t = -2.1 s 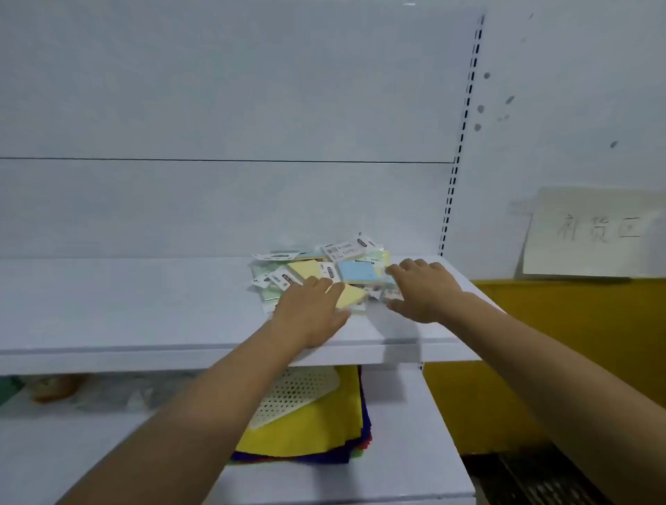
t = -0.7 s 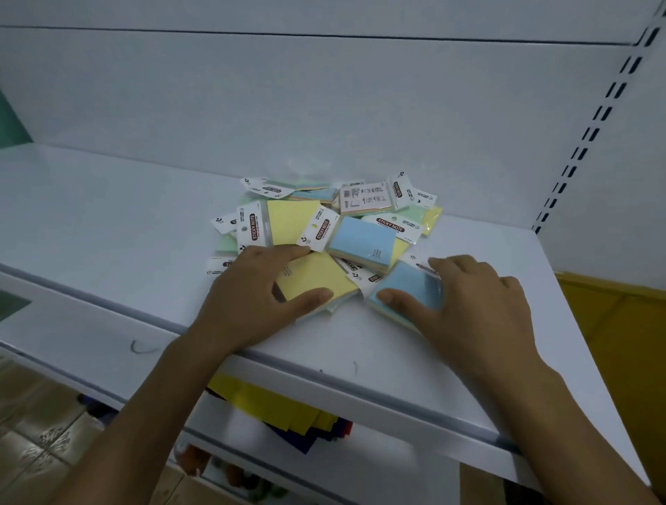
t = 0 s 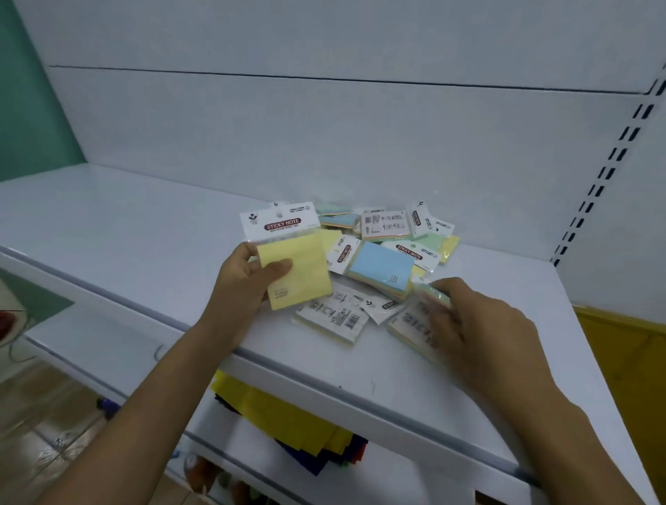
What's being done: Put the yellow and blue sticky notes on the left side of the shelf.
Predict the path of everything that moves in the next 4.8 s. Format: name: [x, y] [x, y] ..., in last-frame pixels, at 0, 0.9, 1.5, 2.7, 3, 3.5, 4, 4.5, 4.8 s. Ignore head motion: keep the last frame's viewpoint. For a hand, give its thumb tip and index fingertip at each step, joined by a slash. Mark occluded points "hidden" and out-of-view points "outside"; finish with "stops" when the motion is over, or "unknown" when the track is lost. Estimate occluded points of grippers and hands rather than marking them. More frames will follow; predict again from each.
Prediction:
yellow sticky note pack: [289, 258] outside outside [113, 153] [119, 154] [130, 156] [122, 152] [126, 155] [128, 155]
blue sticky note pack: [429, 310] [61, 205] outside [172, 163] stops
left hand: [289, 261]/[283, 242] outside/[21, 191] outside [109, 155]/[115, 152] [116, 155]/[116, 155] [123, 162]/[123, 156] [118, 154]/[112, 155] [120, 155]/[118, 157] [121, 155]/[119, 159]
right hand: [436, 301]/[428, 275] outside/[101, 168] outside [156, 162]/[169, 163] [157, 161]/[173, 164] [156, 173]/[176, 166] stops

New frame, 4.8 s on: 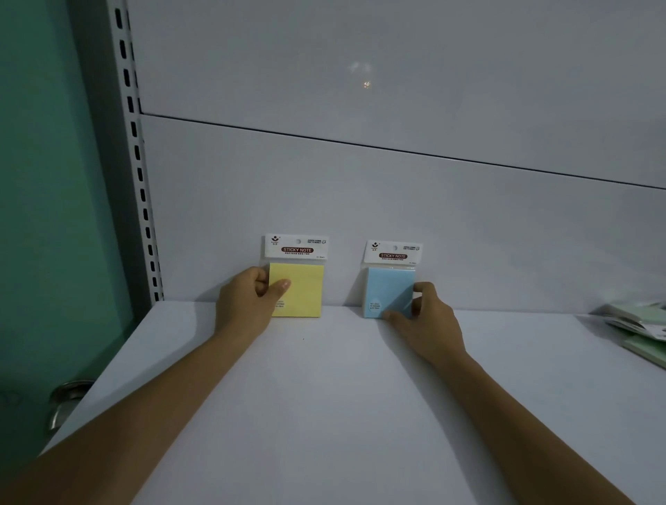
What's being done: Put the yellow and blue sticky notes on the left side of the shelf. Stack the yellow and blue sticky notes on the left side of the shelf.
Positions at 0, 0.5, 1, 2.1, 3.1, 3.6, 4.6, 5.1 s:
left hand: [286, 280]/[275, 286] [290, 279]/[265, 277] [276, 255]/[248, 248] outside outside outside outside outside
right hand: [386, 310]/[408, 290] [379, 307]/[412, 286] [405, 309]/[439, 286] outside outside outside outside outside

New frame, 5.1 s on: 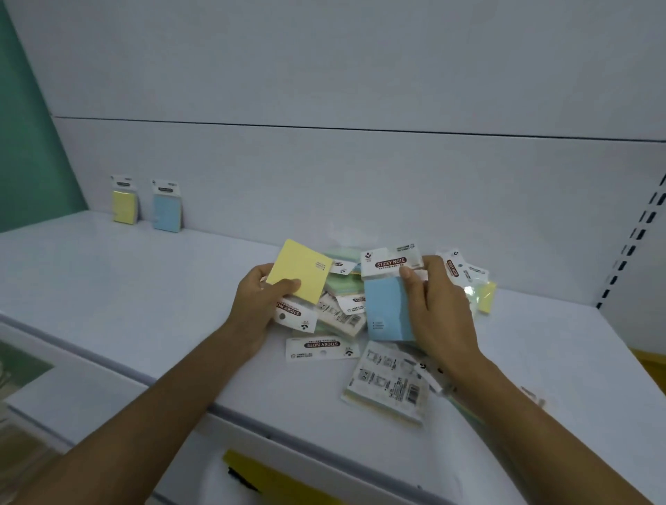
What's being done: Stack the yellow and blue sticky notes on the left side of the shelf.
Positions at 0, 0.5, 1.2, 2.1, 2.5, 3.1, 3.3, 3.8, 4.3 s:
yellow sticky note pack: [298, 281] [288, 279] [56, 291] outside [59, 222] [112, 195] [116, 195] [105, 199] [127, 203]
blue sticky note pack: [391, 295] [263, 280] [91, 262] [53, 235] [113, 226] [162, 210] [163, 209] [155, 205] [150, 205]
left hand: [301, 284]/[288, 269] [286, 288]/[282, 276] [27, 278]/[32, 261] outside [41, 209]/[39, 203] [96, 187]/[90, 171] [96, 187]/[99, 172] [93, 202]/[88, 196] [110, 206]/[106, 200]
right hand: [403, 266]/[409, 265] [376, 305]/[367, 271] [106, 270]/[109, 253] [56, 240]/[75, 217] [108, 232]/[130, 222] [160, 214]/[178, 217] [162, 213]/[181, 213] [155, 210]/[169, 208] [112, 216]/[133, 205]

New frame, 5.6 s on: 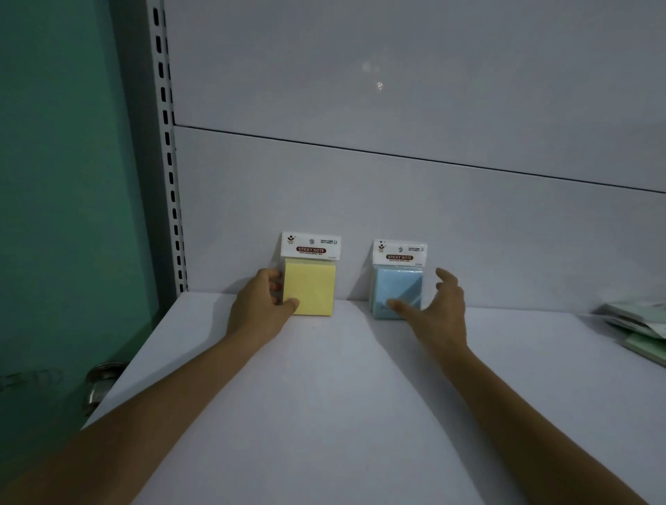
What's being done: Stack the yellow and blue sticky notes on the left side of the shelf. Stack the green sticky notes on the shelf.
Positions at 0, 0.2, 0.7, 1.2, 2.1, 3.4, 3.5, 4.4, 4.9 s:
left hand: [298, 299]/[284, 276] [297, 298]/[283, 277] [297, 298]/[284, 279] [309, 305]/[275, 279] outside outside outside outside outside
right hand: [390, 300]/[436, 271] [382, 313]/[415, 288] [383, 314]/[417, 289] [425, 342]/[459, 317] outside outside outside outside outside

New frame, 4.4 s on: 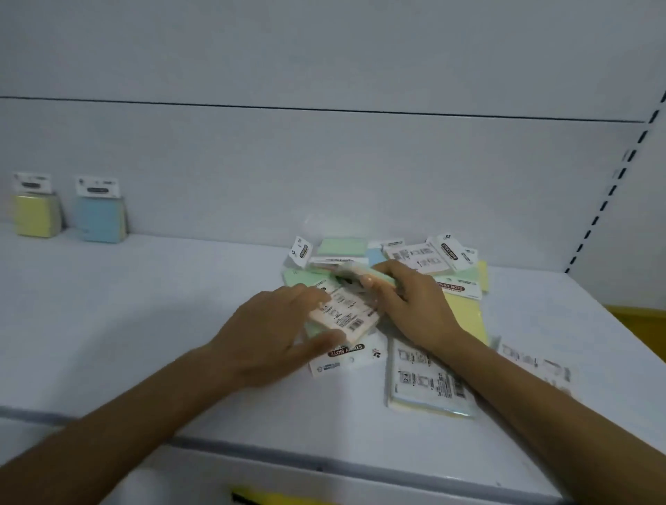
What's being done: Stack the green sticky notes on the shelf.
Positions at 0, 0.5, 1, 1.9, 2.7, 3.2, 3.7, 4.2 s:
green sticky note pack: [366, 277] [395, 267] [330, 299] [172, 248] outside [27, 244] [181, 209] [183, 201]
green sticky note pack: [343, 311] [338, 308] [281, 307] [102, 285] outside outside [104, 233] [166, 243]
left hand: [343, 333]/[332, 294] [362, 319]/[349, 289] [277, 291]/[302, 289] [112, 299]/[95, 258] outside outside [78, 241]/[84, 225] [145, 244]/[152, 224]
right hand: [367, 274]/[367, 276] [410, 256]/[414, 240] [360, 313]/[349, 302] [144, 299]/[133, 285] outside [33, 262]/[32, 255] [185, 221]/[188, 220] [196, 229]/[194, 231]

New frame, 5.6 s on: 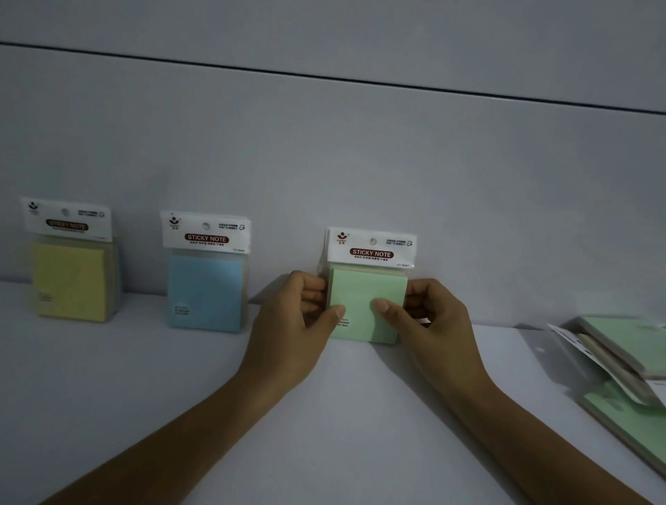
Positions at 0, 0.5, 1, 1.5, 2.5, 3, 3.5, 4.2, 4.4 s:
left hand: [342, 304]/[330, 287] [343, 296]/[332, 290] [341, 291]/[328, 285] [385, 338]/[382, 295] outside outside outside outside outside
right hand: [379, 300]/[389, 293] [377, 300]/[391, 293] [375, 301]/[392, 296] [398, 312]/[433, 286] outside outside outside outside outside

